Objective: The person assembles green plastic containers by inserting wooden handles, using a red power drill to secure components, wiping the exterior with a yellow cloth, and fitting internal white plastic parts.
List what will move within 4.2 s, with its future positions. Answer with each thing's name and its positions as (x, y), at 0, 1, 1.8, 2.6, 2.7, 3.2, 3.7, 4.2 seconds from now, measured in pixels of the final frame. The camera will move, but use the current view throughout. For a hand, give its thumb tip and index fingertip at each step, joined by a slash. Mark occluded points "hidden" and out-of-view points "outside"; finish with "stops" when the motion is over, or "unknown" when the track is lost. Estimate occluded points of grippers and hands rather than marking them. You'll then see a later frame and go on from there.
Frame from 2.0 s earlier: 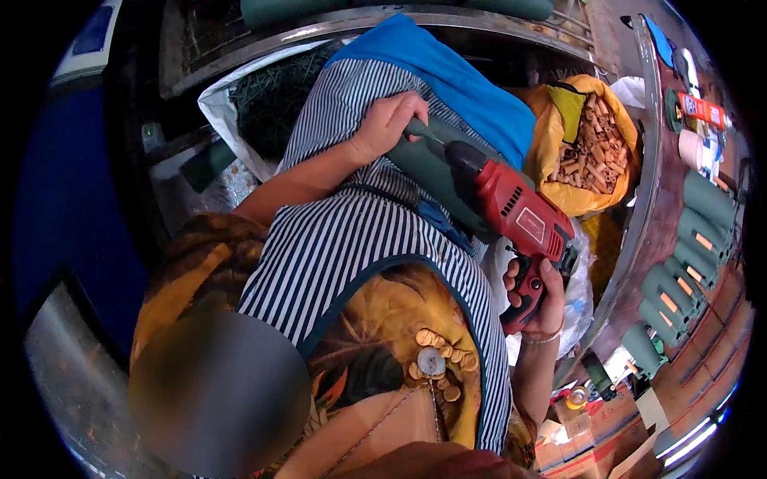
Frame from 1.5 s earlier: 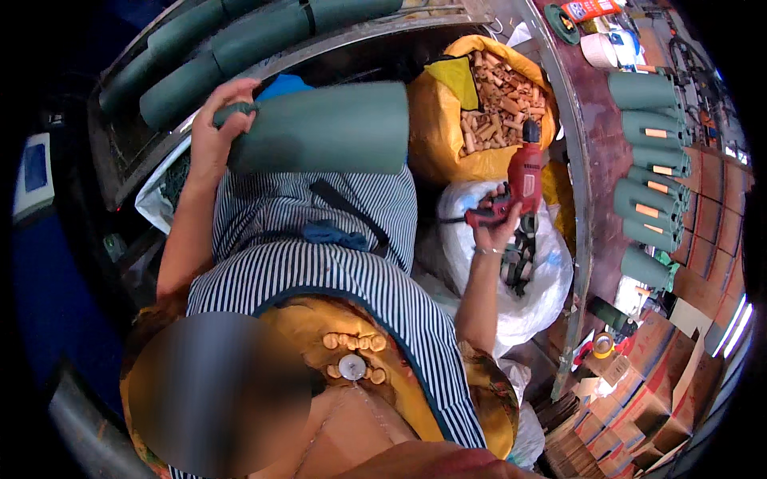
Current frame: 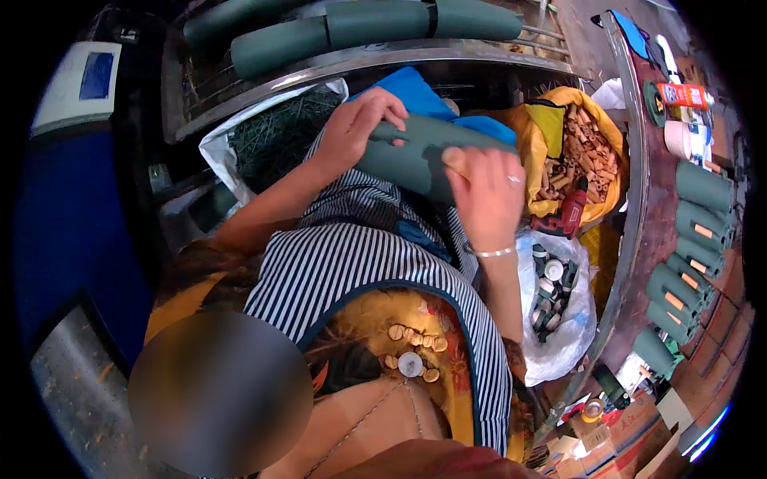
green plastic jug: (425, 156) (481, 179) (468, 113) (452, 73) (448, 71) (423, 47) (475, 92) (423, 116)
wooden handle: (457, 159) hidden hidden (389, 88) (387, 88) (374, 82) (405, 20) (391, 62)
green and white lid: hidden hidden (555, 234) (497, 125) (496, 122) (496, 101) hidden hidden
left hand: (378, 100)/(401, 115) (390, 147)/(409, 129) (420, 104)/(423, 112) (415, 92)/(435, 103) (417, 93)/(435, 102) (411, 84)/(421, 85) (394, 45)/(389, 21) (360, 63)/(378, 44)
right hand: (452, 171)/(465, 153) (403, 175)/(415, 164) (573, 270)/(581, 255) (518, 159)/(480, 113) (519, 151)/(470, 107) (473, 119)/(557, 84) (523, 233)/(508, 228) (421, 362)/(447, 361)

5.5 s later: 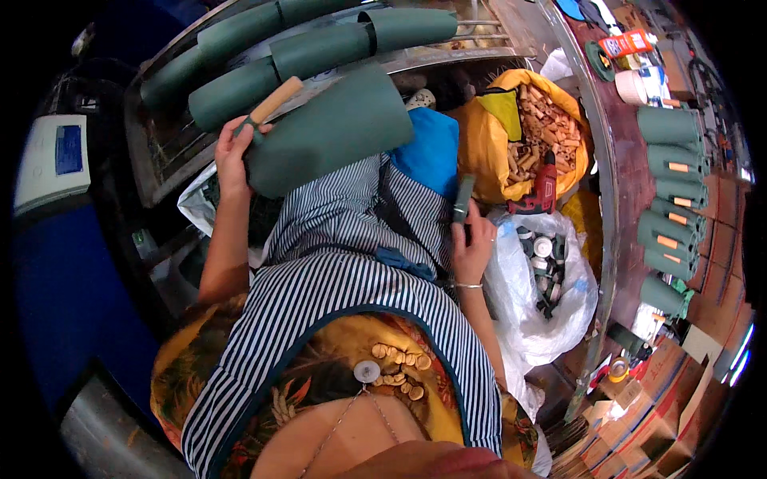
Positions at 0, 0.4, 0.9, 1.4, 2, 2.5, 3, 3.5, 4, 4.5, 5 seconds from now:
green plastic jug: (330, 132) (364, 156) (372, 209) (397, 195) (564, 241) (648, 197) (678, 208) stops
wooden handle: (276, 99) (323, 101) (345, 139) (422, 154) (652, 291) (667, 231) (699, 225) stops
round green base cap: (463, 201) (472, 165) (474, 220) (469, 187) hidden hidden hidden hidden hidden hidden hidden
green plastic jug: hidden hidden hidden hidden hidden hidden hidden (195, 274) (206, 285) (217, 295) (234, 203)
left hand: (249, 126)/(251, 117) (285, 122)/(291, 110) (300, 108)/(314, 117) (277, 129)/(275, 107) (494, 216)/(528, 204) (347, 158)/(357, 125) (360, 150)/(369, 122) (198, 282)/(195, 278) (184, 283)/(187, 273) (203, 311)/(203, 299) (182, 260)/(188, 245)
right hand: (452, 223)/(468, 200) (477, 167)/(483, 146) (445, 298)/(469, 221) (489, 208)/(475, 159) (509, 220)/(502, 187) (661, 216)/(653, 210) (633, 180)/(643, 186) (617, 148)/(617, 151) (621, 122)/(619, 115) (574, 94)/(566, 84) (267, 248)/(234, 213)

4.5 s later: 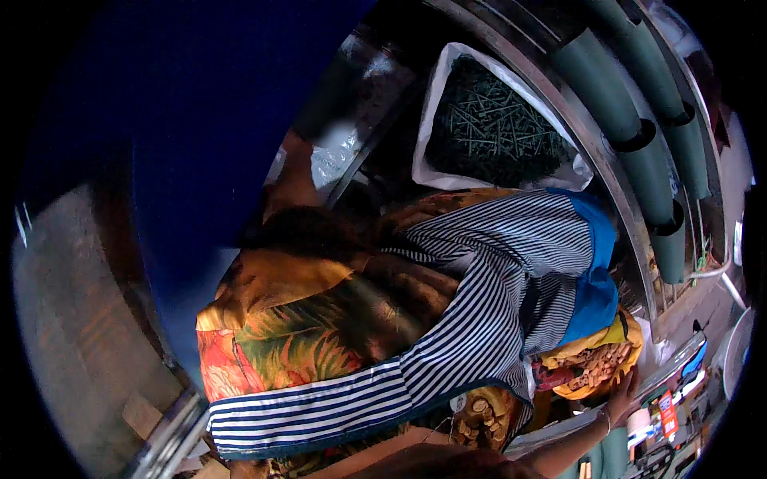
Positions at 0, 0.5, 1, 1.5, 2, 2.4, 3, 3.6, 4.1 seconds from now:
green plastic jug: (330, 98) (448, 90) (488, 136) (534, 116) (491, 2) (503, 18) outside (548, 84) (548, 84)
green plastic jug: (688, 156) (688, 156) (688, 156) (688, 156) (688, 156) (688, 156) (688, 156) (688, 156) (663, 137)
left hand: (316, 99)/(329, 93) (381, 64)/(398, 64) (449, 96)/(469, 105) (456, 57)/(471, 41) outside outside outside (618, 50)/(640, 55) (653, 147)/(680, 165)
right hand: (630, 377)/(635, 367) (493, 216)/(522, 172) (477, 204)/(515, 172) (576, 177)/(609, 170) (557, 216)/(570, 204) (536, 234)/(545, 224) (559, 299)/(582, 294) (527, 316)/(534, 317) (531, 318)/(538, 316)

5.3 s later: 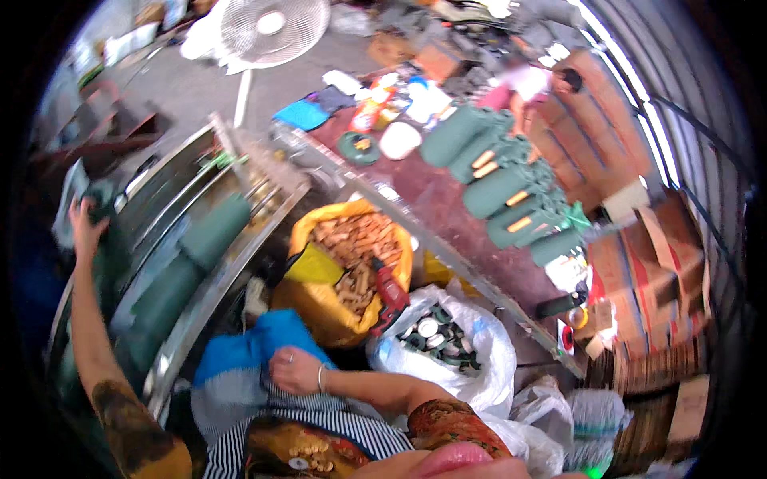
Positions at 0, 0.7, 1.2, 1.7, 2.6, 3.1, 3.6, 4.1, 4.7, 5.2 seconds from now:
red power drill: (391, 290) (391, 290) (391, 290) (391, 290) (391, 290) (391, 290) (391, 290) (391, 290) (391, 290) (407, 299)
green plastic jug: (105, 234) (110, 380) (130, 390) (138, 388) (153, 283) (135, 305) (180, 327) (214, 353) (259, 360) (264, 373)
yellow cloth: (313, 266) (313, 266) (313, 266) (313, 266) (176, 264) (203, 317) (226, 374) (287, 315) (346, 261) (327, 285)
left hand: (99, 222)/(90, 199) (103, 356)/(87, 365) (110, 357)/(83, 327) (107, 368)/(85, 343) (183, 327)/(156, 325) (111, 342)/(113, 330) (122, 333)/(140, 319) (136, 329)/(150, 327) (206, 370)/(200, 354) (209, 380)/(203, 367)
right hand: (281, 384)/(278, 377) (269, 371)/(271, 367) (267, 378)/(267, 372) (345, 315)/(348, 305) (177, 305)/(148, 280) (189, 336)/(182, 311) (236, 322)/(208, 316) (311, 337)/(289, 297) (343, 288)/(345, 274) (415, 310)/(415, 324)

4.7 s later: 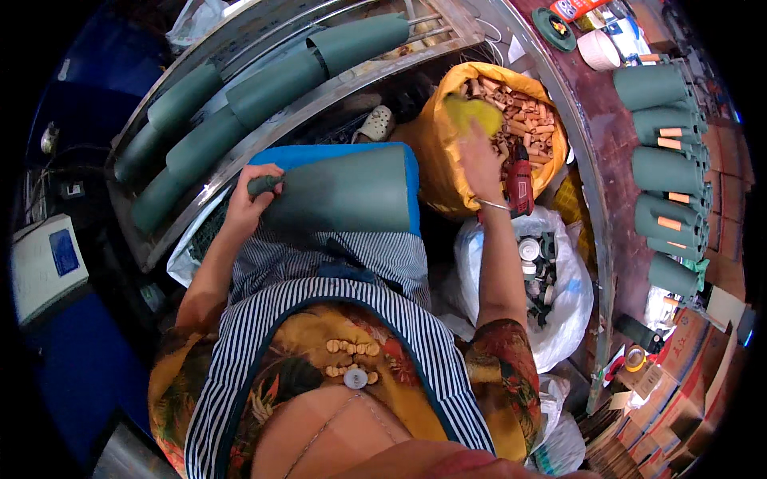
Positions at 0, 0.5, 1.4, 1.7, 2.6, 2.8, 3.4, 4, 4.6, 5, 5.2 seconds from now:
red power drill: (520, 182) (518, 185) (520, 200) (428, 250) (382, 255) (383, 251) (381, 241) (353, 235) (421, 268) (526, 226) (525, 191)
green plastic jug: (336, 192) (334, 212) (354, 229) (345, 236) (339, 240) (339, 240) (339, 245) (336, 245) (348, 240) (326, 219) (335, 226)
yellow cloth: (472, 115) (438, 134) stops
left hand: (274, 194)/(272, 176) (275, 205)/(272, 190) (275, 190)/(295, 200) (278, 194)/(297, 204) (285, 198)/(302, 207) (285, 199)/(303, 210) (284, 205)/(303, 216) (288, 205)/(306, 215) (288, 199)/(306, 205) (259, 194)/(274, 192) (274, 227)/(286, 220)
right hand: (460, 143)/(466, 130) (522, 202)/(516, 215) (528, 230)/(514, 211) (499, 275)/(465, 260) (473, 266)/(441, 260) (473, 262)/(443, 258) (473, 251)/(447, 260) (453, 241)/(431, 254) (501, 290)/(475, 281) (537, 252)/(521, 234) (526, 208)/(516, 193)

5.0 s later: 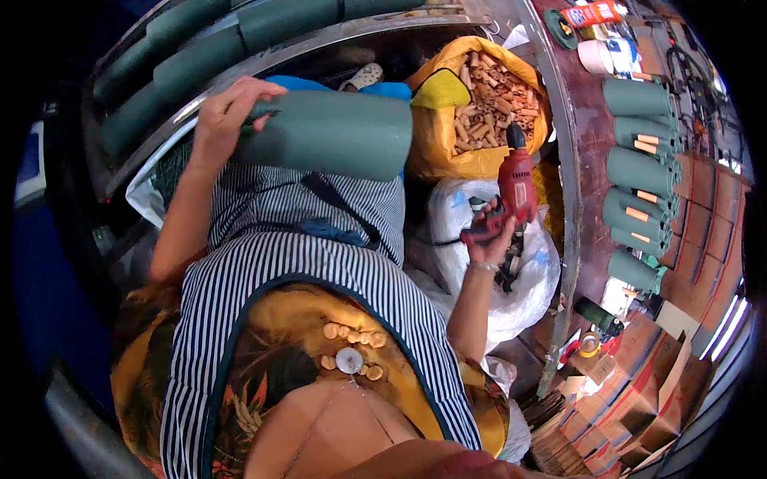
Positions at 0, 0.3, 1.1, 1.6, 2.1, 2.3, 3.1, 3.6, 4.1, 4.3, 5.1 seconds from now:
red power drill: (516, 186) (509, 161) (495, 151) stops
green plastic jug: (324, 135) (333, 144) (328, 135) (328, 144) (300, 159) (281, 165) (311, 155) (268, 53) (362, 66) (360, 64) (296, 34)
wooden handle: hidden hidden hidden hidden (437, 129) (300, 154) (290, 135) (197, 87) (289, 84) (290, 84) (269, 81)
green and white lid: hidden hidden hidden hidden hidden hidden hidden hidden (493, 224) (451, 170) (397, 151)
green and white lid: hidden hidden hidden hidden hidden hidden hidden hidden hidden (441, 132) (329, 133)
left hand: (258, 95)/(274, 98) (267, 130)/(279, 130) (251, 80)/(263, 99) (257, 100)/(266, 114) (235, 120)/(258, 131) (243, 125)/(261, 132) (258, 152)/(278, 111) (206, 97)/(221, 92) (300, 91)/(318, 96) (314, 82)/(330, 92) (291, 71)/(309, 71)
right hand: (516, 218)/(502, 200) (504, 181)/(495, 166) (485, 110)/(494, 113) (427, 182)/(430, 169) (414, 141)/(425, 126) (306, 169)/(303, 138) (366, 136)/(382, 113) (495, 247)/(497, 241) (510, 220)/(511, 221) (504, 173)/(501, 169) (411, 137)/(399, 130)

